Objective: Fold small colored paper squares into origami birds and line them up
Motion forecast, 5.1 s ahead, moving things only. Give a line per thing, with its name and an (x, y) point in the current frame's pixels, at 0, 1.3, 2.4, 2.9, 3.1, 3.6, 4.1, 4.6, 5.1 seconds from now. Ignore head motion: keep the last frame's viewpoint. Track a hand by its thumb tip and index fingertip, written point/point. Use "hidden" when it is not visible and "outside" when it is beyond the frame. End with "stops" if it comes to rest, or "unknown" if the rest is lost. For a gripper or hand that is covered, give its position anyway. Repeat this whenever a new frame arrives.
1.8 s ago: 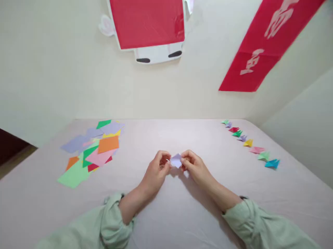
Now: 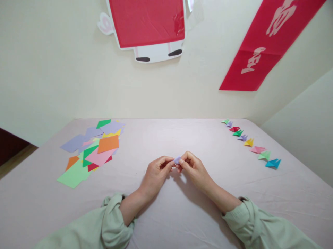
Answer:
left hand: (175, 162)/(178, 162) (173, 163)/(173, 159) (175, 162)/(174, 166) (174, 161)/(173, 166) (173, 163)/(173, 167) (175, 165)/(174, 169) (175, 163)/(173, 167) (174, 162)/(171, 166) (175, 166)/(172, 169)
right hand: (179, 159)/(181, 165) (179, 159)/(180, 156) (180, 161)/(178, 164) (179, 160)/(178, 164) (178, 161)/(178, 165) (177, 164)/(180, 170) (178, 163)/(180, 168) (181, 157)/(181, 165) (177, 166)/(177, 168)

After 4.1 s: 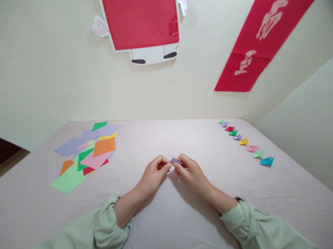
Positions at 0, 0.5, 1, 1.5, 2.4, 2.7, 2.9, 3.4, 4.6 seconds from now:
small lavender origami paper: (175, 161) (173, 159) (169, 164) (172, 161) (172, 164) (170, 160) (170, 163) (172, 163) (173, 165)
left hand: (172, 164)/(170, 169) (171, 163)/(168, 167) (172, 167)/(169, 170) (168, 166)/(168, 169) (173, 166)/(171, 171) (169, 164)/(170, 167) (170, 165)/(173, 166) (172, 164)/(177, 161) (169, 166)/(173, 167)
right hand: (175, 164)/(177, 169) (178, 157)/(179, 166) (174, 167)/(174, 169) (177, 164)/(179, 167) (178, 165)/(176, 171) (182, 159)/(178, 157) (176, 164)/(173, 162) (175, 164)/(173, 163) (175, 165)/(174, 167)

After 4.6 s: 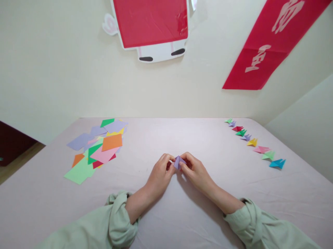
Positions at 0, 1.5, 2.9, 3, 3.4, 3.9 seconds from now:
left hand: (174, 164)/(178, 165) (170, 160)/(174, 154) (176, 164)/(179, 166) (177, 164)/(180, 165) (176, 165)/(177, 166) (177, 161)/(173, 164)
right hand: (180, 163)/(179, 165) (182, 157)/(185, 159) (186, 159)/(184, 160) (185, 159)/(183, 160) (183, 161)/(181, 162) (179, 166)/(181, 158)

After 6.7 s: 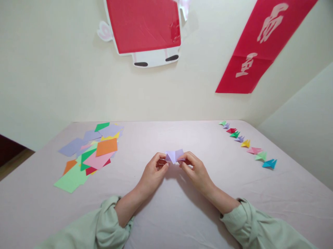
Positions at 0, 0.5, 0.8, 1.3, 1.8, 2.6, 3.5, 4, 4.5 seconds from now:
small lavender origami paper: (174, 157) (173, 161) (172, 162) (172, 165) (173, 167) (172, 170) stops
left hand: (169, 164)/(169, 161) (168, 168)/(169, 168) (170, 168)/(168, 155) (171, 167)/(173, 171) (171, 169)/(173, 173) (171, 169)/(171, 176) (171, 171)/(171, 178) (173, 173)/(171, 179) (172, 169)/(172, 176)
right hand: (182, 162)/(178, 164) (177, 165)/(176, 167) (176, 167)/(175, 153) (176, 165)/(175, 170) (176, 167)/(176, 172) (176, 170)/(174, 173) (175, 172)/(175, 176) (175, 171)/(175, 172) (174, 168)/(173, 172)

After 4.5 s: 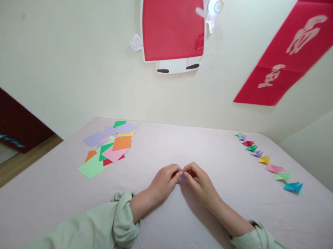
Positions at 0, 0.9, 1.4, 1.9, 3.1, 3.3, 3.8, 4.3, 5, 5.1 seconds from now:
small lavender origami paper: (182, 175) (180, 174) (179, 173) (185, 163) (180, 167) (183, 168) (185, 169) (185, 172) (186, 176) (186, 177)
left hand: (182, 173)/(182, 180) (180, 168)/(180, 175) (181, 165)/(178, 174) (179, 166)/(177, 165) (183, 168)/(179, 171) (184, 169)/(180, 173) (183, 168)/(181, 177) (181, 176)/(184, 174) (182, 181)/(185, 180) (182, 182)/(185, 180)
right hand: (185, 172)/(184, 176) (184, 171)/(186, 177) (181, 172)/(185, 180) (188, 163)/(189, 172) (183, 172)/(187, 178) (187, 167)/(189, 172) (190, 164)/(192, 175) (189, 169)/(189, 165) (196, 178)/(189, 175) (196, 178)/(189, 176)

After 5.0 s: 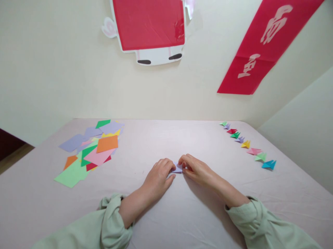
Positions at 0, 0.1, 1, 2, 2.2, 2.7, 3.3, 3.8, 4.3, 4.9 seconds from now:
left hand: (173, 175)/(176, 173) (174, 175)/(176, 173) (175, 176)/(179, 174) (172, 184)/(178, 173) (172, 183)/(177, 172) (172, 189)/(173, 176) (178, 190)/(178, 171) (173, 191)/(175, 174) (170, 164)/(177, 160) (170, 172)/(177, 172)
right hand: (187, 170)/(180, 168) (187, 170)/(180, 169) (181, 167)/(182, 168) (183, 166)/(183, 168) (183, 166)/(182, 167) (183, 166)/(182, 167) (186, 175)/(178, 172) (188, 177)/(182, 173) (188, 176)/(181, 171) (185, 178)/(175, 172)

